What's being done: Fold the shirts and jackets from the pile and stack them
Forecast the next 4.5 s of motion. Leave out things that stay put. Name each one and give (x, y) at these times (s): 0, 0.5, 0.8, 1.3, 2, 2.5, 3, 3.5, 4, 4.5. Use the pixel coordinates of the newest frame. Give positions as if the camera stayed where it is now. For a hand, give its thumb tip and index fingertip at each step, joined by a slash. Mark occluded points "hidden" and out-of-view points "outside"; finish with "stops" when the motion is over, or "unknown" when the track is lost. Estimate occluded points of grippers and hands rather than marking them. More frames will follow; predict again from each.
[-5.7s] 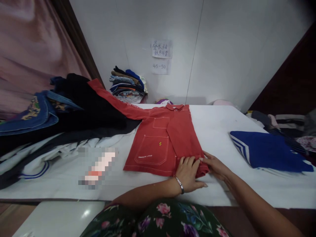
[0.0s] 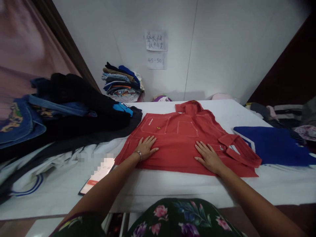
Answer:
red long-sleeved shirt jacket: (183, 142) (180, 140) (180, 141) (177, 140) (183, 144) (189, 144) stops
right hand: (195, 157)/(193, 145) (195, 157)/(193, 145) (202, 157)/(201, 146) (221, 167)/(220, 156) (222, 169)/(217, 163) (220, 170)/(216, 164) (219, 168)/(216, 164) (214, 166)/(211, 157) unknown

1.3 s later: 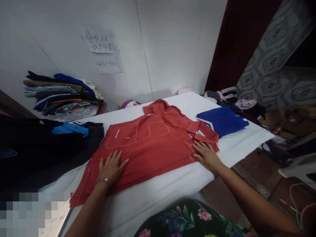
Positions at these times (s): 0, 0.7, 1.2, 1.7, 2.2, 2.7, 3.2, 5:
red long-sleeved shirt jacket: (151, 145) (156, 147) (161, 145) (161, 145) (163, 144) (163, 144) (162, 144) (158, 147)
right hand: (194, 154)/(191, 144) (194, 156)/(190, 152) (194, 157)/(190, 153) (193, 156)/(190, 153) (188, 156)/(184, 148) unknown

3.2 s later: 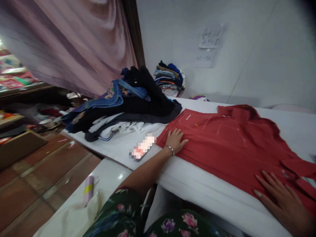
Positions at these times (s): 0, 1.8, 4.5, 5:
red long-sleeved shirt jacket: (232, 148) (225, 147) (231, 157) (235, 159)
left hand: (188, 140)/(184, 134) (190, 135)/(187, 130) (185, 119)/(182, 119) (189, 125)/(189, 120)
right hand: (260, 195)/(255, 177) (285, 123)/(275, 123) (313, 194)/(306, 189) (309, 193)/(305, 188)

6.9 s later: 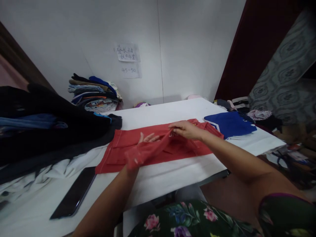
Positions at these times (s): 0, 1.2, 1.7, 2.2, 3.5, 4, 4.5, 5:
red long-sleeved shirt jacket: (163, 146) (163, 144) (165, 143) (166, 143) (165, 146) (167, 142) (170, 143) (173, 142)
left hand: (144, 136)/(157, 140) (168, 185)/(168, 171) unknown
right hand: (175, 132)/(169, 132) (180, 126)/(180, 128) (192, 123)/(190, 124) (192, 124)/(190, 123) (193, 121)/(195, 122) (190, 127)/(185, 124) (186, 133)/(180, 130) (188, 135)/(181, 132)

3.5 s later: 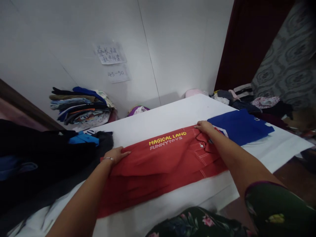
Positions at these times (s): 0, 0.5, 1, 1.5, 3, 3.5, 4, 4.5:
red long-sleeved shirt jacket: (165, 163) (167, 162) (171, 161) (174, 158) (166, 163) (163, 163) (164, 163) (172, 158)
left hand: (129, 151)/(122, 153) (141, 169)/(140, 160) (138, 178)/(143, 161) (130, 177)/(137, 163) (144, 159)/(138, 153) (142, 158)/(137, 152) (143, 158)/(137, 153) (139, 161)/(136, 156)
right hand: (194, 126)/(197, 126) (193, 138)/(186, 135) (189, 144)/(181, 141) (191, 146)/(182, 142) (164, 159)/(164, 147) (180, 142)/(180, 136) (176, 150)/(175, 140) (173, 159)/(171, 148)

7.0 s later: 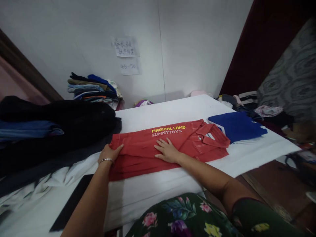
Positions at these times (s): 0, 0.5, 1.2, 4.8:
red long-sleeved shirt jacket: (167, 148) (165, 149) (166, 148) (190, 145)
left hand: (122, 145)/(110, 145) (123, 146)/(112, 144) (123, 148)/(112, 145) (190, 140)/(182, 131)
right hand: (156, 156)/(155, 145) (188, 128)/(192, 124) (157, 151)/(157, 140) (211, 126)/(200, 130)

